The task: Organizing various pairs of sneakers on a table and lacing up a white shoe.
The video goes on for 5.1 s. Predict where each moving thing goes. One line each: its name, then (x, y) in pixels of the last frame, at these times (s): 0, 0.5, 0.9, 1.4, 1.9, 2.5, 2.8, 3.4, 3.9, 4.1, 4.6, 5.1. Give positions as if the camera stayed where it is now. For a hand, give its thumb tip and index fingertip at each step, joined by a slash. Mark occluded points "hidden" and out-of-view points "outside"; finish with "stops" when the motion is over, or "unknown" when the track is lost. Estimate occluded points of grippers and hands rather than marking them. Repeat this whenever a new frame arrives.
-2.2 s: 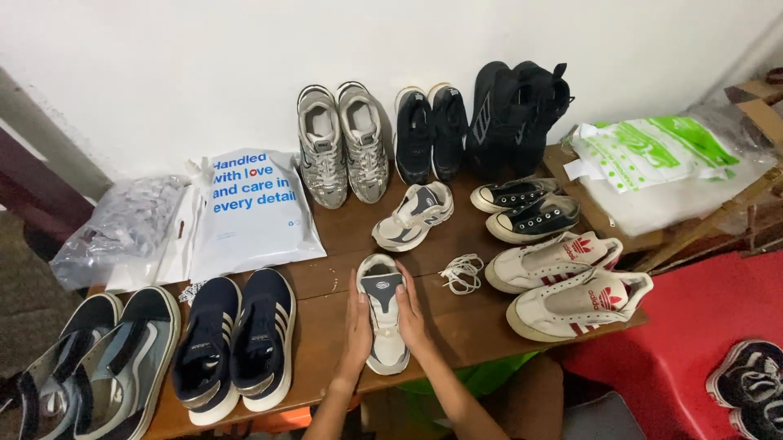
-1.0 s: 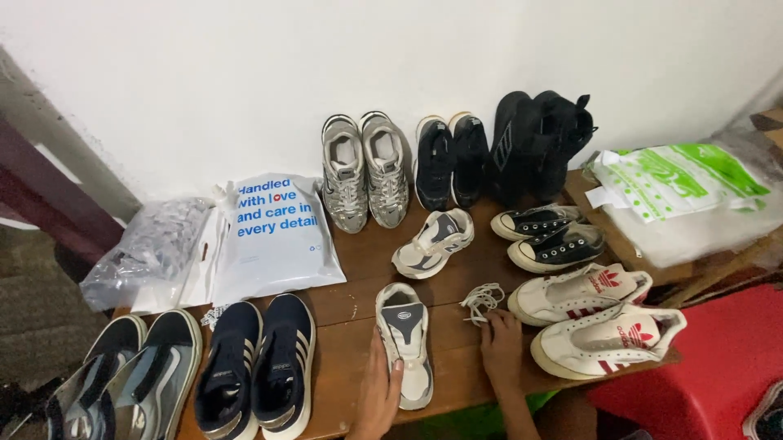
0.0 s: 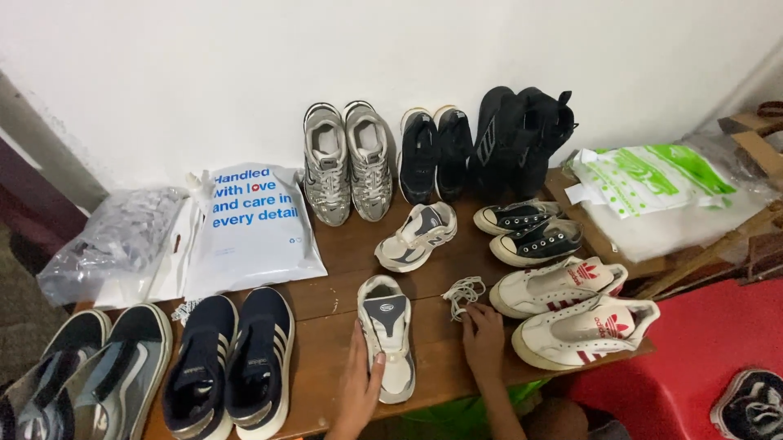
white shoelace: (464, 295) (462, 298) (465, 311) (451, 347) (428, 347) (474, 323) (473, 327) (461, 326) (464, 331) (462, 332) (423, 346) (417, 342)
left hand: (380, 356)/(357, 324) (380, 355)/(358, 324) (382, 356)/(359, 325) (390, 357)/(397, 356) (371, 356)/(375, 365) (380, 358)/(384, 364) (380, 361)/(382, 366) (348, 364)/(352, 365) (400, 354)/(402, 346) (396, 354)/(393, 361) (341, 353)/(338, 373) (331, 350)/(340, 358)
right hand: (466, 316)/(464, 307) (469, 316)/(465, 306) (449, 330)/(451, 339) (403, 354)/(404, 355) (439, 336)/(435, 342) (422, 335)/(412, 328) (378, 361)/(387, 366) (430, 349)/(444, 362) (401, 351)/(416, 363) (400, 353)/(415, 364) (430, 340)/(442, 355) (425, 337)/(435, 353)

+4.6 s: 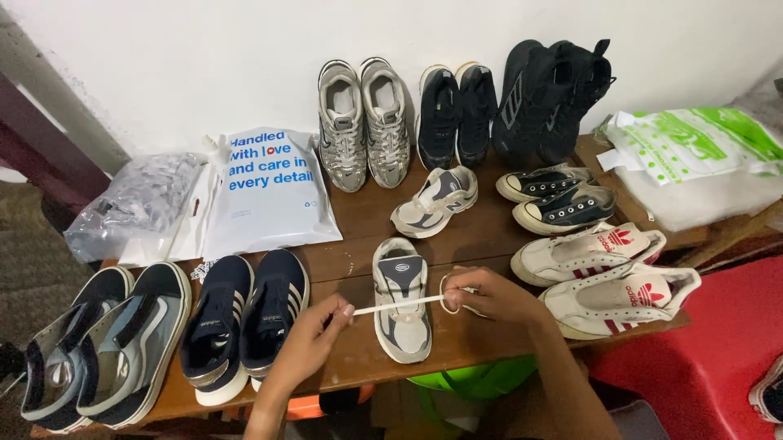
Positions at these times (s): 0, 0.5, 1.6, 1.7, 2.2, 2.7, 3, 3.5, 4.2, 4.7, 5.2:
white shoelace: (436, 299) (429, 295) (457, 305) (457, 305) (452, 303) (451, 303) (450, 303) (447, 300) (403, 311) (421, 300) (450, 304)
left hand: (352, 308)/(348, 327) (341, 303)/(350, 312) (389, 267)/(398, 237) (381, 260)/(397, 246) (378, 264)/(403, 261) (369, 274)/(397, 276) (379, 280)/(405, 286) (374, 285)/(394, 287) (405, 310)/(410, 313) (361, 317)/(359, 331) (403, 299)/(413, 289)
right hand: (444, 296)/(456, 312) (439, 294)/(449, 311) (423, 288)/(436, 302) (423, 288)/(435, 303) (429, 285)/(442, 300) (433, 286)/(445, 301) (431, 284)/(445, 300) (438, 286)/(451, 302) (414, 311)/(423, 326) (449, 292)/(459, 306) (422, 291)/(433, 304)

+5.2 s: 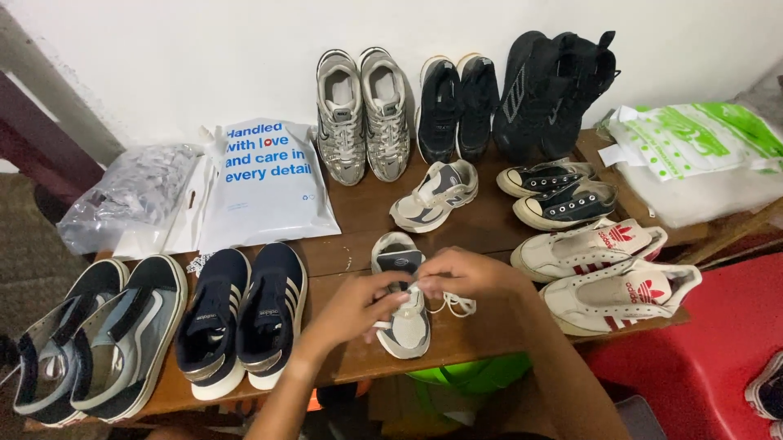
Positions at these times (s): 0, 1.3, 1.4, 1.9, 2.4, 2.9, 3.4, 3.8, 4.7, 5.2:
white shoelace: (448, 301) (408, 300) (408, 300) (396, 292) (399, 298) (388, 301) (369, 313) (372, 331) (375, 328) (362, 313)
left hand: (401, 295)/(411, 285) (409, 293)/(414, 299) (407, 295)/(412, 302) (364, 303)/(369, 307) (384, 300)/(392, 280) (376, 306)/(377, 315) (366, 298)/(376, 276) (397, 299)/(399, 306) (405, 294)/(411, 295) (346, 301)/(350, 307)
right hand: (420, 287)/(430, 300) (416, 291)/(427, 304) (414, 292)/(425, 305) (442, 277)/(459, 295) (438, 277)/(454, 295) (429, 285)/(439, 302) (438, 282)/(453, 297) (414, 292)/(424, 306) (415, 288)/(425, 303) (451, 290)/(461, 309)

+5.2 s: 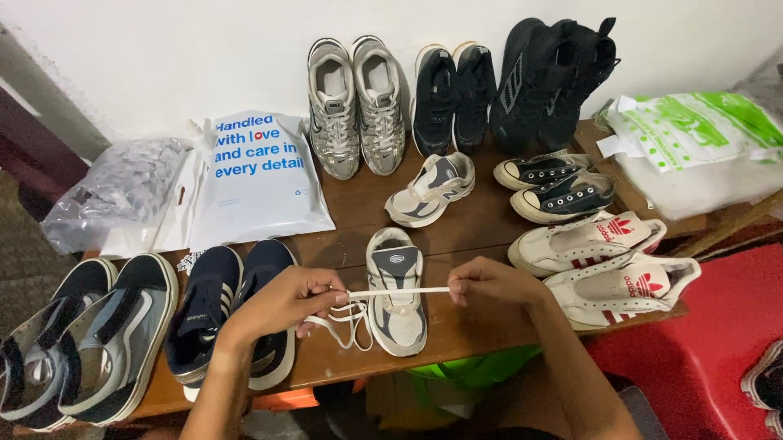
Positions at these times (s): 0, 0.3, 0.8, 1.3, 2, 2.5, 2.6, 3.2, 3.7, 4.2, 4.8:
white shoelace: (357, 310) (356, 313) (349, 324) (366, 337) (346, 311) stops
left hand: (340, 299)/(345, 305) (335, 302)/(338, 309) (330, 329)/(338, 327) (403, 311)/(413, 296) (409, 316)/(414, 301) stops
right hand: (448, 286)/(458, 305) (447, 301)/(450, 313) (427, 310)/(421, 312) (430, 307)/(418, 310) (428, 305)/(421, 309) (427, 299)/(422, 306) (427, 302)/(421, 310) (428, 305)/(425, 314) (424, 301)/(417, 311) (420, 304)/(408, 294) (417, 292)/(433, 303)

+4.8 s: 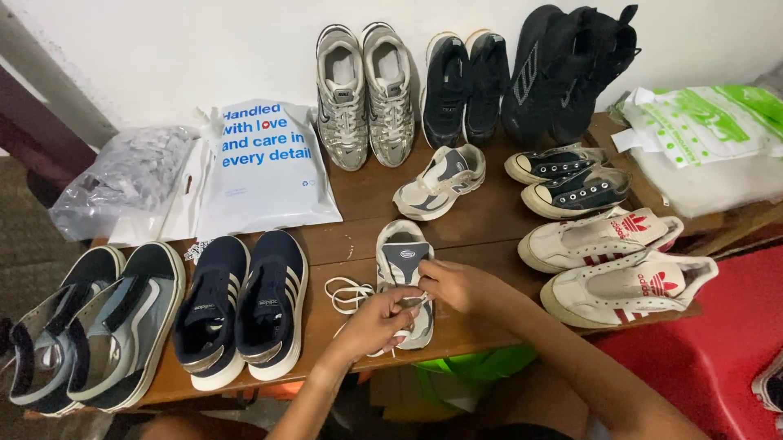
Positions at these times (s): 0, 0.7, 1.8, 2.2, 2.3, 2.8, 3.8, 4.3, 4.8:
right hand: (425, 286)/(440, 298) (429, 294)/(436, 293) (420, 291)/(433, 300) (422, 300)/(416, 296) (423, 298)/(417, 296) (423, 299)/(429, 296) stops

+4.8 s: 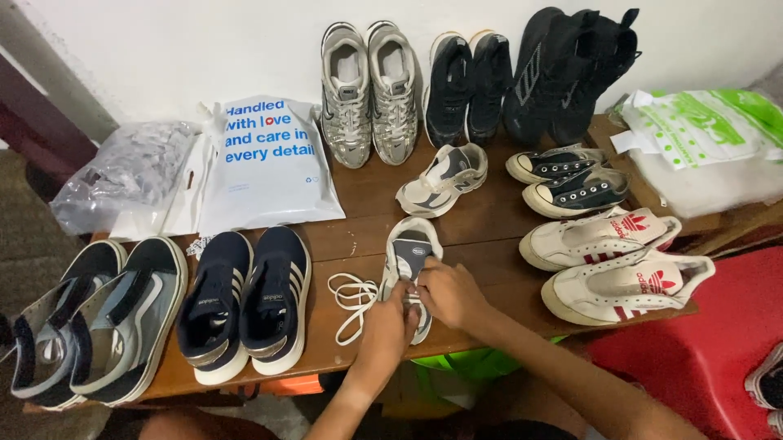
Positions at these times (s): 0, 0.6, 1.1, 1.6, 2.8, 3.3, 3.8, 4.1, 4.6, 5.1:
white shoelace: (355, 303) (357, 301) (358, 299) (363, 295) (374, 299) (352, 300) (356, 292) (418, 273) (490, 255) (468, 278)
left hand: (410, 309)/(414, 289) (410, 311)/(413, 293) (410, 311)/(413, 296) (413, 308)/(417, 295) (384, 292)/(386, 269) (337, 279)/(338, 255) (294, 270)/(291, 248) (287, 268)/(288, 250) (278, 264)/(280, 250) (252, 258)/(254, 244)
right hand: (422, 289)/(429, 297) (417, 280)/(421, 291) (408, 251)/(410, 261) (412, 199)/(411, 208) (428, 274)/(422, 265) (350, 317)/(333, 295) (410, 285)/(405, 299) (564, 248)/(544, 247) (727, 203)/(727, 230) (620, 213)/(617, 227)

